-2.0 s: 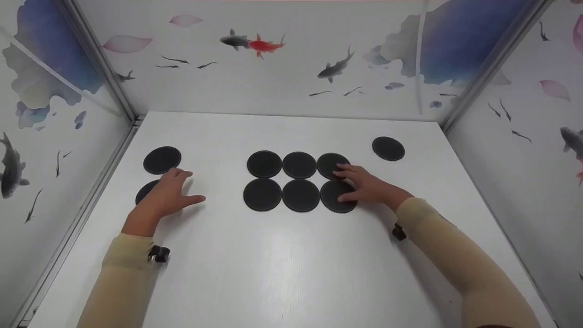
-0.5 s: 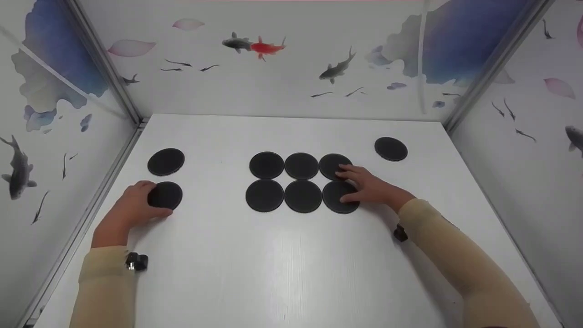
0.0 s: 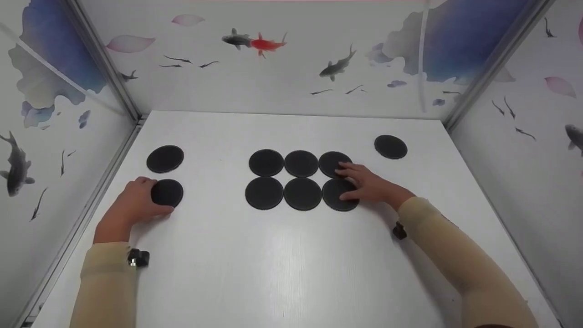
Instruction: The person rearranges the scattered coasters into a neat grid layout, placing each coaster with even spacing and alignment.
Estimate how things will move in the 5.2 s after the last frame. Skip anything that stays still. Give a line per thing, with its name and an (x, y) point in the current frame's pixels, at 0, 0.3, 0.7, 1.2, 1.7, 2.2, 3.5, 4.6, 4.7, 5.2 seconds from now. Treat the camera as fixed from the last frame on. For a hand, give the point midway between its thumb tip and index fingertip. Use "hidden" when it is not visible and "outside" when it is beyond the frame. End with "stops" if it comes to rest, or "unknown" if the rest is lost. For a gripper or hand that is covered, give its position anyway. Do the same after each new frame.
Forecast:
round black coaster: (165, 194) (167, 195) (176, 195) (196, 195) (214, 198) (229, 203) (259, 227) (262, 230) stops
left hand: (171, 197) (174, 198) (183, 197) (201, 196) (218, 200) (235, 206) (266, 227) (270, 230) stops

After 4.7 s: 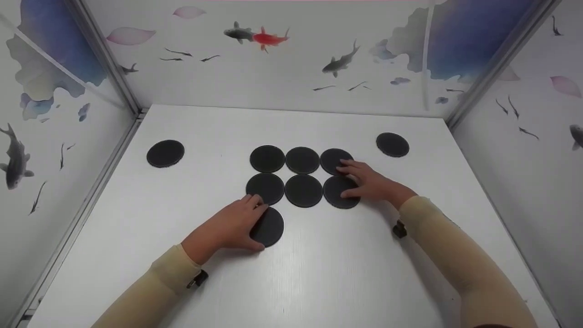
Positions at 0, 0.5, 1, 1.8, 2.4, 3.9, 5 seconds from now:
round black coaster: (166, 153) (166, 153) (166, 153) (166, 153) (165, 153) (167, 152) (186, 149)
left hand: (271, 227) (271, 227) (271, 227) (225, 170) (167, 154) (170, 156) (189, 151)

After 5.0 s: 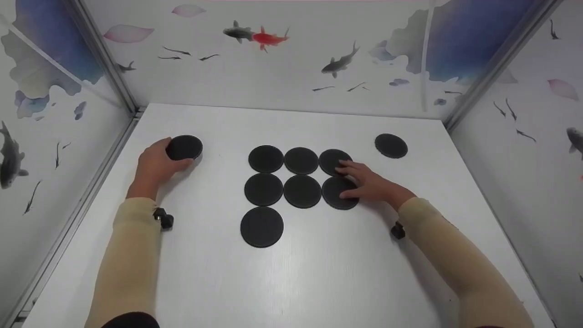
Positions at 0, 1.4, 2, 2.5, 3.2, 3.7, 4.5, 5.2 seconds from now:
round black coaster: (184, 149) (247, 163) (270, 175) (285, 187) (297, 201) (303, 211) (304, 224) (304, 228)
left hand: (187, 151) (250, 164) (273, 175) (288, 186) (300, 200) (306, 210) (307, 221) (308, 226)

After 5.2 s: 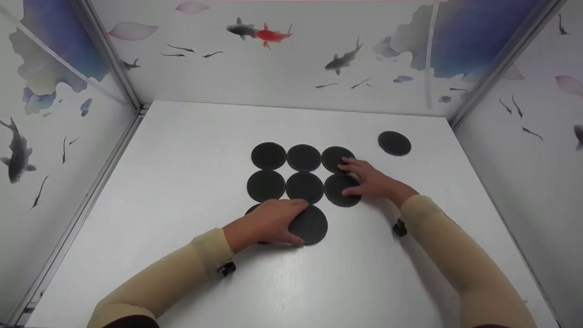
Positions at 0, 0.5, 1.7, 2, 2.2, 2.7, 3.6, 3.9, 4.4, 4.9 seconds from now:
left hand: (310, 223) (310, 224) (278, 204) (274, 205) unknown

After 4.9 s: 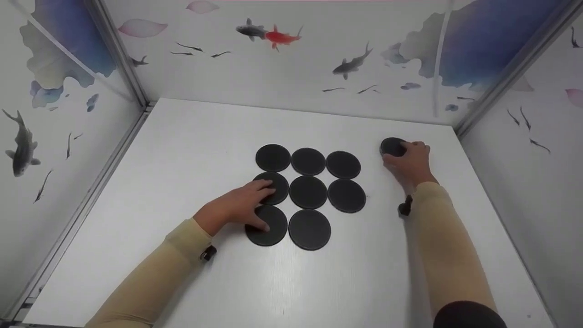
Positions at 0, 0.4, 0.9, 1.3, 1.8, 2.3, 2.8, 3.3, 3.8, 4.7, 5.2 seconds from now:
round black coaster: (395, 149) (389, 153) (377, 161) (366, 173) (357, 188) (352, 194) (349, 203) (348, 212) (349, 219) (352, 229) (352, 231)
right hand: (397, 151) (390, 156) (378, 165) (367, 176) (357, 192) (354, 198) (350, 208) (350, 217) (351, 223) (354, 234) (355, 235)

